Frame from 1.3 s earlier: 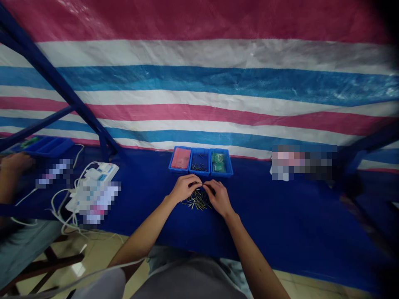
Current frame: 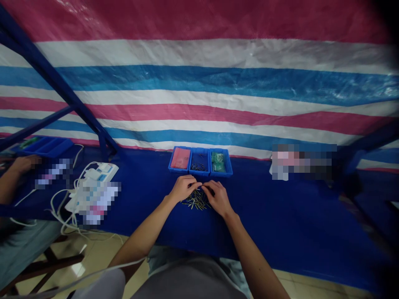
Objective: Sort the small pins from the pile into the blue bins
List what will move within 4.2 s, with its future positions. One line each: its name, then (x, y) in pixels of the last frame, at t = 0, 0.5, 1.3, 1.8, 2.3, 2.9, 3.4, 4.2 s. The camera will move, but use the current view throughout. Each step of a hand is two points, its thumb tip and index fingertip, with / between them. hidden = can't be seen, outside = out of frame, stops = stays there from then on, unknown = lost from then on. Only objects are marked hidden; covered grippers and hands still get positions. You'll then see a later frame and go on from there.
left hand: (201, 183)/(195, 190) (201, 183)/(201, 186) (201, 184)/(202, 185) (202, 184)/(197, 189) (202, 184)/(200, 185) stops

